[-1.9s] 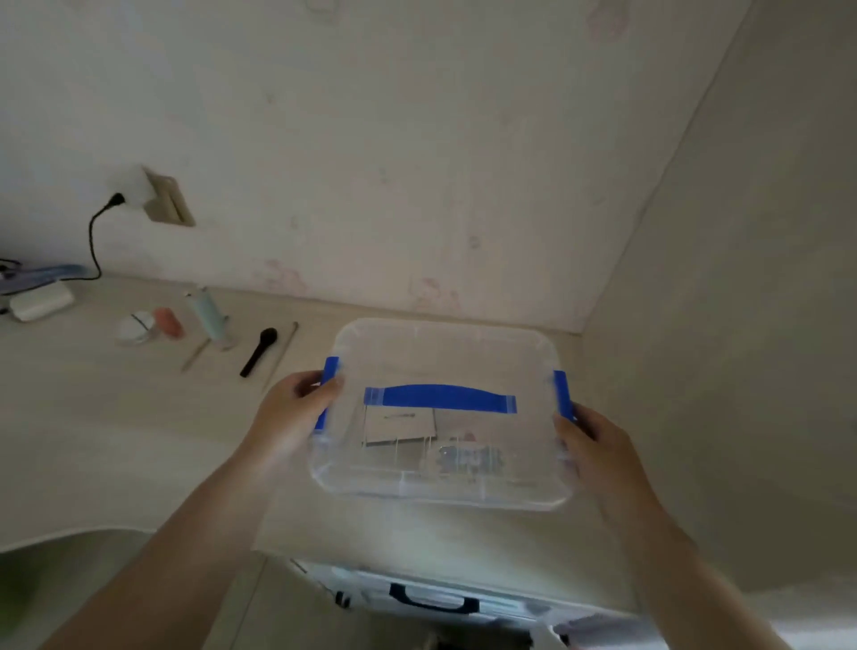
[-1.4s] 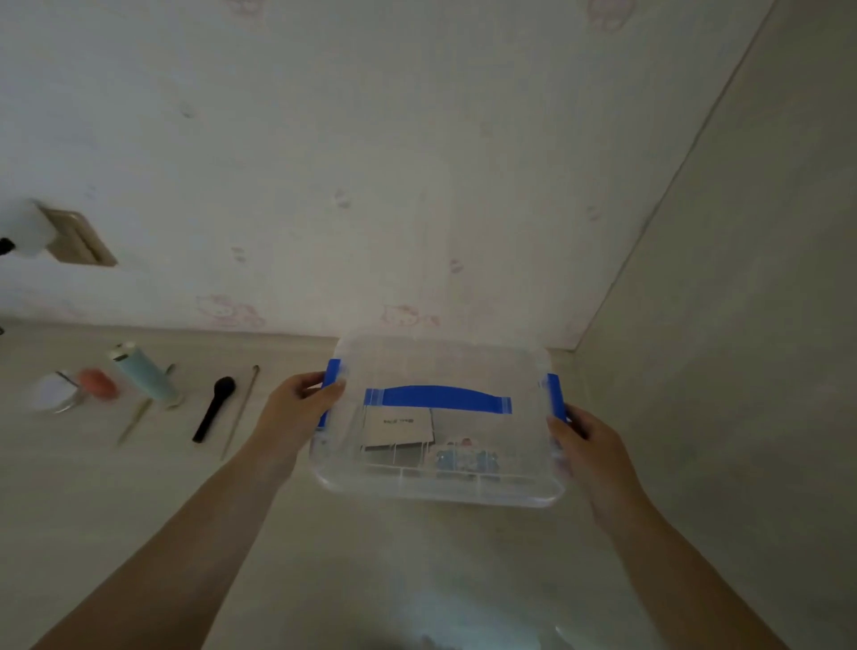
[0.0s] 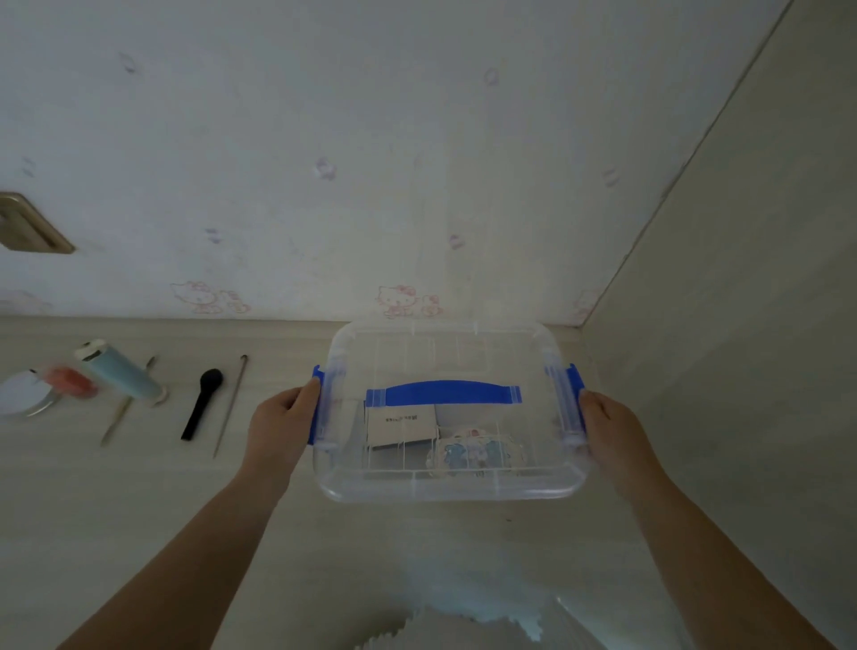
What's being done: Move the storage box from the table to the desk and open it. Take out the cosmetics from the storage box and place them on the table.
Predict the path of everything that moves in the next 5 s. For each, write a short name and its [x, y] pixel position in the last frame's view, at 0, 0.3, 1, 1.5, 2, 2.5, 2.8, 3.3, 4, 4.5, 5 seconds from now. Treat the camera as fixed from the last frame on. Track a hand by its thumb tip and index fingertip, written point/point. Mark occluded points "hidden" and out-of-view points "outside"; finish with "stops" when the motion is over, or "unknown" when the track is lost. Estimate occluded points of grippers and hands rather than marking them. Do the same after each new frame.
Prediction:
clear lid with blue handle: [445, 397] [445, 395] [445, 390] [443, 377] [445, 305] [442, 306] [445, 321] [443, 332] [445, 321] stops
cream rectangular palette with black edges: [402, 423] [402, 423] [402, 423] [402, 423] [402, 423] [402, 423] [402, 423] [402, 423] [402, 423] [419, 418] [420, 415]
ornate white and blue palette: [475, 453] [475, 453] [475, 453] [475, 453] [475, 453] [475, 453] [475, 453] [475, 453] [475, 453] [464, 460] [454, 455]
left hand: [317, 377]/[328, 413] [323, 399]/[331, 428] [344, 471]/[328, 415] [358, 478]/[320, 398] [350, 308]/[320, 294] [369, 299]/[343, 268] [370, 305]/[358, 282] [369, 304]/[355, 294] [402, 308]/[395, 272] [400, 430]/[406, 394] [402, 435]/[403, 395]
right hand: [583, 398]/[570, 428] [570, 398]/[557, 407] [570, 465]/[576, 413] [555, 472]/[585, 398] [550, 318]/[574, 289] [528, 286]/[558, 256] [523, 292]/[551, 270] [516, 293]/[543, 276] [515, 314]/[519, 271] [491, 465]/[472, 424] [480, 458]/[464, 419]

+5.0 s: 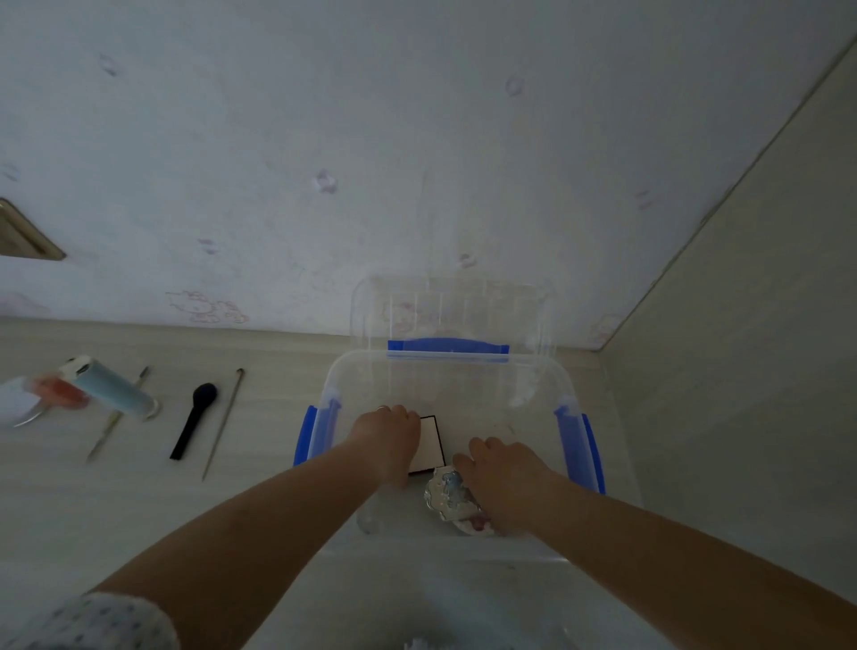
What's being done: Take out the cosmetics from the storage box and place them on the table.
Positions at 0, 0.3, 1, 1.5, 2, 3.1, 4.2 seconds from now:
cream rectangular palette with black edges: [420, 445] [433, 415] [198, 464] [35, 540] outside outside outside
ornate white and blue palette: [455, 496] [459, 478] [331, 433] [151, 514] [32, 547] outside [14, 518]
left hand: [400, 467]/[404, 422] [429, 449]/[420, 389] [247, 462]/[160, 417] [20, 543]/[16, 519] outside outside [229, 412]/[219, 410]
right hand: [483, 499]/[468, 453] [487, 487]/[469, 439] [310, 472]/[340, 405] [131, 508]/[149, 497] [31, 540]/[49, 540] [14, 529]/[5, 540] [325, 434]/[325, 417]

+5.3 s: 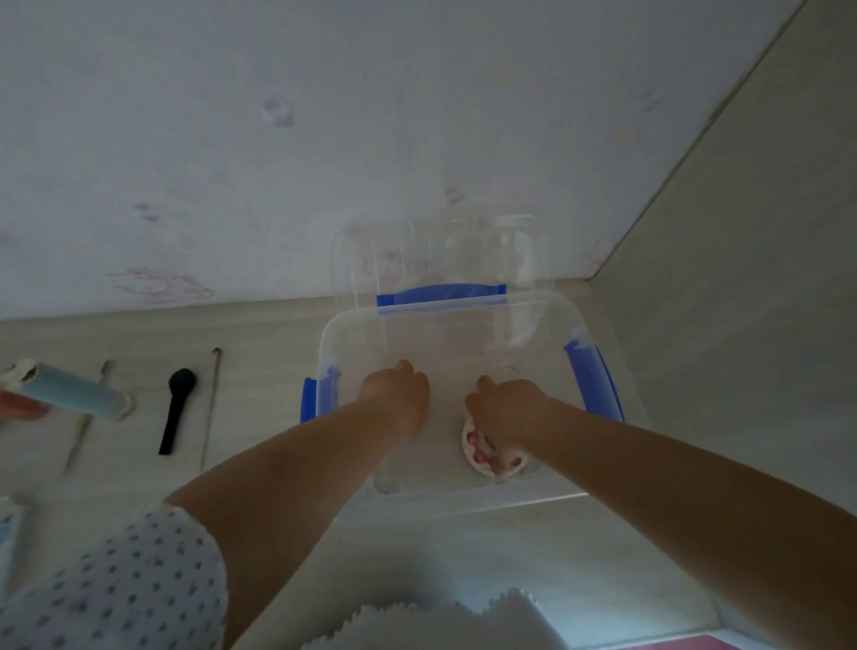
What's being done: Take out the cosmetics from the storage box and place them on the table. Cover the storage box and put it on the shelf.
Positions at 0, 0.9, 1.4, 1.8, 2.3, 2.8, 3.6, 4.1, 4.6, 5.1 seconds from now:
round pink compact: hidden [382, 347] [69, 475] outside [65, 559] [61, 542] hidden hidden hidden hidden
round white compact with pink flower pattern: [493, 448] [476, 357] [141, 418] [91, 526] [140, 546] [155, 526] [165, 527] stops
left hand: [413, 400]/[409, 382] [383, 350]/[384, 317] [73, 477]/[86, 447] outside/[5, 556] [71, 557]/[83, 525] [104, 556]/[83, 503] [78, 495]/[81, 457] [236, 321]/[237, 306] [350, 280]/[323, 262] [355, 283]/[337, 257]
right hand: [491, 449]/[474, 399] [483, 349]/[494, 344] [172, 396]/[192, 397] [107, 510]/[134, 509] [162, 537]/[174, 519] [181, 525]/[190, 495] [174, 468]/[179, 446] [368, 322]/[346, 298] [541, 259]/[555, 231] [567, 244]/[573, 232]

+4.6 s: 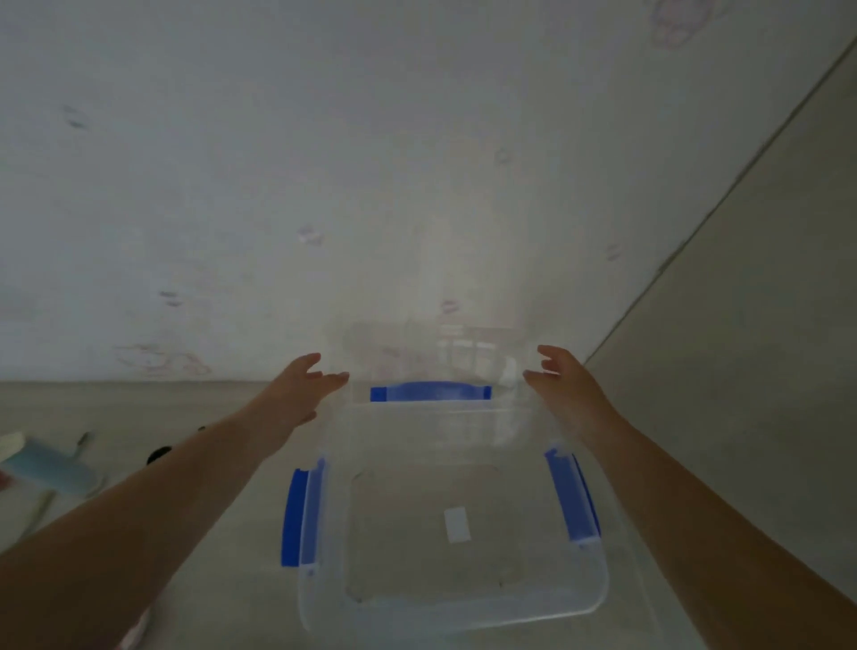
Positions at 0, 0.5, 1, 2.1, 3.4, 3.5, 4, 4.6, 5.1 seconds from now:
clear storage box with blue latches: [449, 516] [449, 516] [449, 516] [449, 516] [457, 525] [454, 527] [452, 527] [454, 528] [442, 582]
clear lid with blue handle: [431, 386] [434, 376] [456, 377] [446, 491] [450, 481] [449, 481] [446, 482] stops
left hand: [349, 374]/[324, 353] [354, 378]/[339, 351] [314, 374]/[326, 361] [314, 543]/[314, 535] [341, 512]/[341, 510] [338, 511]/[340, 509] [335, 507]/[339, 496] [350, 564]/[314, 496] [308, 580]/[330, 547]
right hand: [524, 368]/[536, 343] [546, 358]/[551, 346] [628, 386]/[621, 376] [575, 526]/[576, 499] [572, 501]/[569, 484] [574, 502]/[571, 480] [575, 499]/[568, 477] [577, 505]/[582, 483] [586, 528]/[560, 504]

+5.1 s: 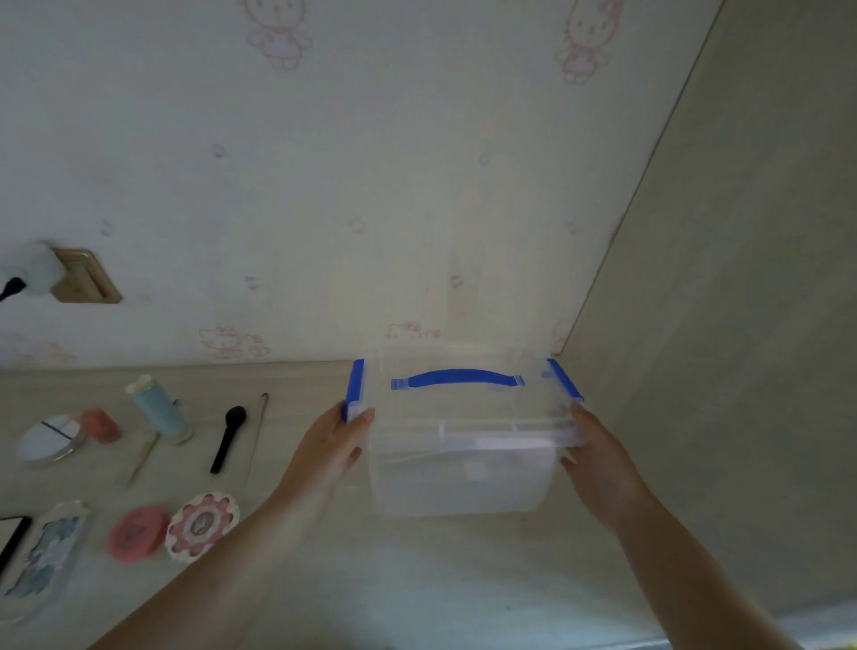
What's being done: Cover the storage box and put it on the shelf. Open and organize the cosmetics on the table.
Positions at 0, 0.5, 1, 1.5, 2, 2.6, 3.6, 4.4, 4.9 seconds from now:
clear storage box with blue latches: [463, 449] [453, 344] [424, 94] hidden hidden hidden outside outside hidden
clear lid with blue handle: [458, 383] [469, 235] outside hidden hidden hidden hidden hidden hidden
left hand: [376, 411]/[383, 419] [343, 296]/[336, 208] [201, 30]/outside unknown
right hand: [565, 405]/[548, 401] [611, 299]/[598, 277] outside unknown

